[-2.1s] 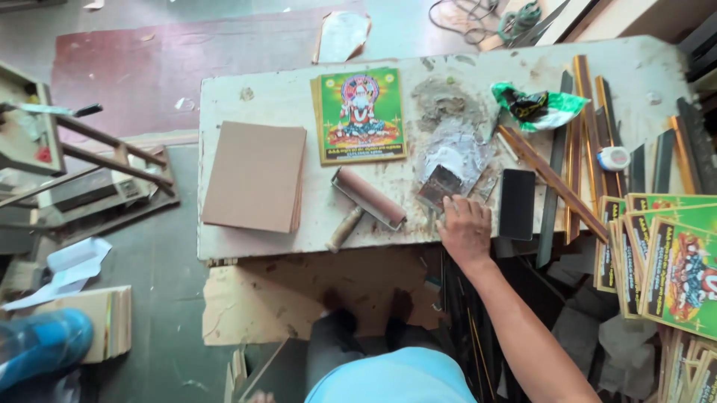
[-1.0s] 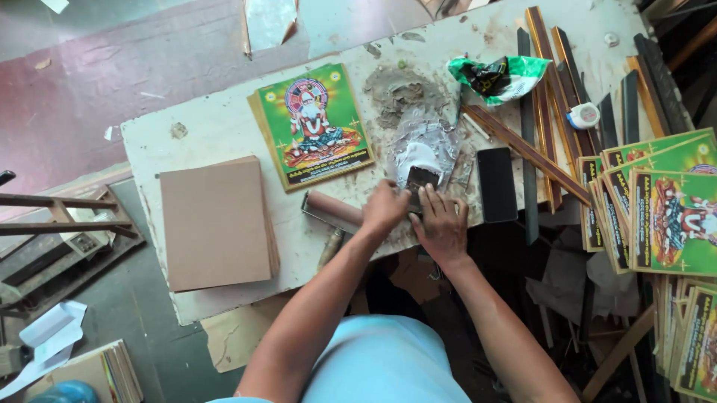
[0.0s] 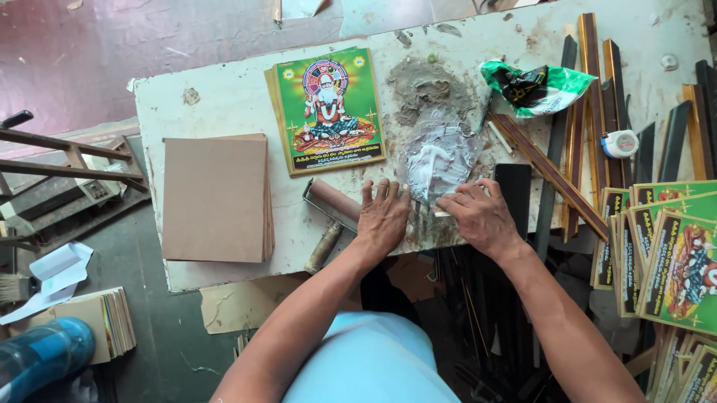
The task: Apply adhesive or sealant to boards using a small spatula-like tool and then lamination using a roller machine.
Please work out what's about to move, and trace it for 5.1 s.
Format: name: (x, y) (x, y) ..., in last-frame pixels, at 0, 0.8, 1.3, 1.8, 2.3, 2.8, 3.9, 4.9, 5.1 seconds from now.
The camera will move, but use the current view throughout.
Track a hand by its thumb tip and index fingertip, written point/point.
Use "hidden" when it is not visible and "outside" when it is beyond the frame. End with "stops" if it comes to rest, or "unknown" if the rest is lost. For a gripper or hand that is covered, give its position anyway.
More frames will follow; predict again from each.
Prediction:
small flat metal scraper: (446, 209) (247, 211) (277, 234) (299, 215) (280, 225) (286, 193) (187, 234) (249, 176) (218, 271)
brown rectangular board: (214, 199) (239, 208) (227, 212) (245, 198) (219, 210) (215, 216) (223, 218) (208, 226) (212, 223)
stack of brown boards: (218, 199) (238, 210) (220, 214) (237, 201) (205, 213) (211, 196) stops
left hand: (405, 210)/(405, 187) (239, 271)/(198, 228) (237, 264)/(196, 229) (250, 258)/(218, 226) (197, 262)/(210, 230) (188, 252)/(216, 228) (201, 246)/(231, 225) (189, 253)/(225, 227) (192, 250)/(229, 226)
right hand: (459, 206)/(442, 198) (271, 226)/(263, 213) (289, 242)/(284, 236) (309, 215)/(306, 203) (290, 221)/(286, 208) (281, 194)/(299, 198) (197, 230)/(187, 224) (256, 194)/(258, 197) (239, 246)/(233, 250)

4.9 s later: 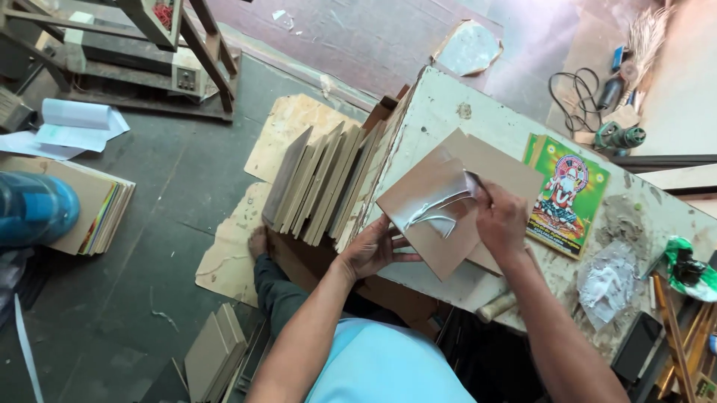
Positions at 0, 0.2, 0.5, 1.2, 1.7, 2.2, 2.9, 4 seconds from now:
small flat metal scraper: (474, 186) (395, 246) (432, 213) (467, 210) (445, 247) (457, 209) (440, 258) (447, 246)
brown rectangular board: (439, 208) (437, 206) (433, 202) (429, 202) (428, 195) (427, 196) (432, 199) (457, 205)
left hand: (383, 215)/(411, 209) (383, 213)/(412, 211) (385, 214)/(410, 213) (386, 221)/(410, 214) (390, 226)/(404, 207) (385, 223)/(402, 209) (385, 221)/(404, 207) (385, 215)/(425, 223)
right hand: (469, 203)/(464, 206) (436, 237)/(429, 238) (450, 231)/(446, 216) (466, 237)/(461, 228) (458, 258)/(449, 243) (461, 232)/(454, 208) (460, 261)/(452, 247) (459, 251)/(451, 236)

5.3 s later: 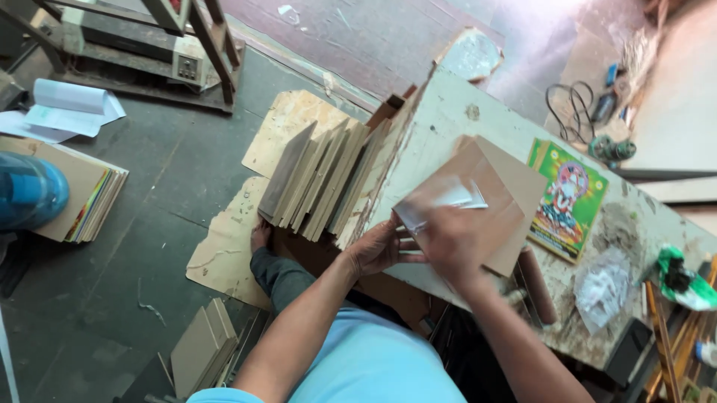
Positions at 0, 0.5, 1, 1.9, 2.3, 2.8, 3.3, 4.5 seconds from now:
small flat metal scraper: (416, 216) (400, 248) (478, 228) (446, 242) (487, 220) (466, 233) (488, 274) (496, 202)
brown rectangular board: (462, 206) (448, 208) (447, 207) (442, 201) (443, 199) (446, 199) (437, 206) (438, 216)
left hand: (393, 216)/(422, 219) (392, 216)/(416, 219) (389, 215)/(417, 218) (392, 223)/(410, 214) (393, 226)/(408, 211) (399, 220)/(415, 208) (378, 209)/(404, 215) (375, 219)/(408, 224)
right hand: (440, 228)/(433, 216) (435, 249)/(425, 239) (466, 238)/(464, 222) (459, 253)/(456, 231) (487, 237)/(482, 218) (469, 263)/(475, 240) (484, 294)/(487, 274) (497, 204)/(496, 202)

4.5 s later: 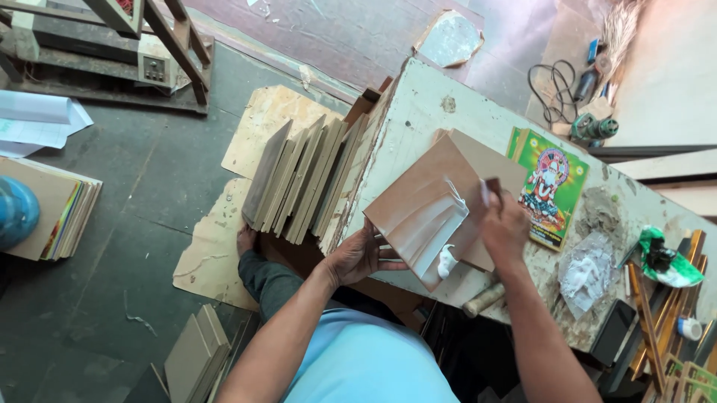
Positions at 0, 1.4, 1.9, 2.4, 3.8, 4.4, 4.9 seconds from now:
small flat metal scraper: (490, 191) (406, 266) (423, 257) (467, 253) (512, 303) (592, 283) (592, 286)
brown rectangular board: (431, 209) (431, 205) (430, 204) (423, 199) (421, 192) (441, 192) (452, 195)
left hand: (366, 216)/(401, 218) (368, 220)/(401, 224) (368, 217)/(401, 221) (369, 217)/(398, 216) (395, 231)/(398, 220) (423, 243)/(418, 226) (398, 192)/(392, 197)
right hand: (491, 193)/(490, 190) (427, 275)/(407, 253) (432, 261)/(420, 239) (458, 270)/(455, 247) (521, 311)/(505, 297) (559, 293)/(575, 277) (496, 200)/(513, 192)

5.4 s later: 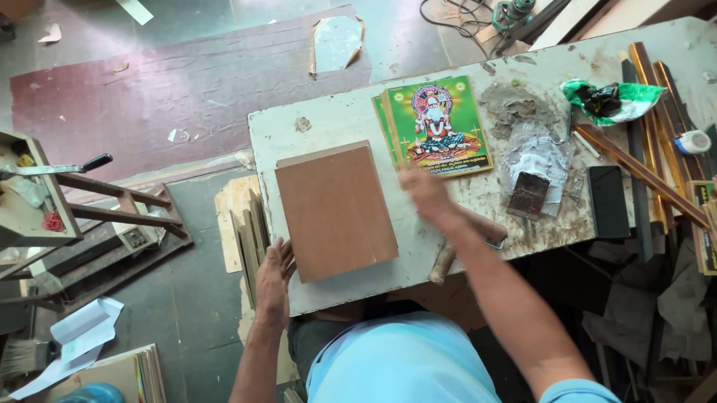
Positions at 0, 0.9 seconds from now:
left hand: (271, 250)/(286, 237) (212, 286)/(215, 272)
right hand: (408, 175)/(411, 167) (478, 149)/(493, 152)

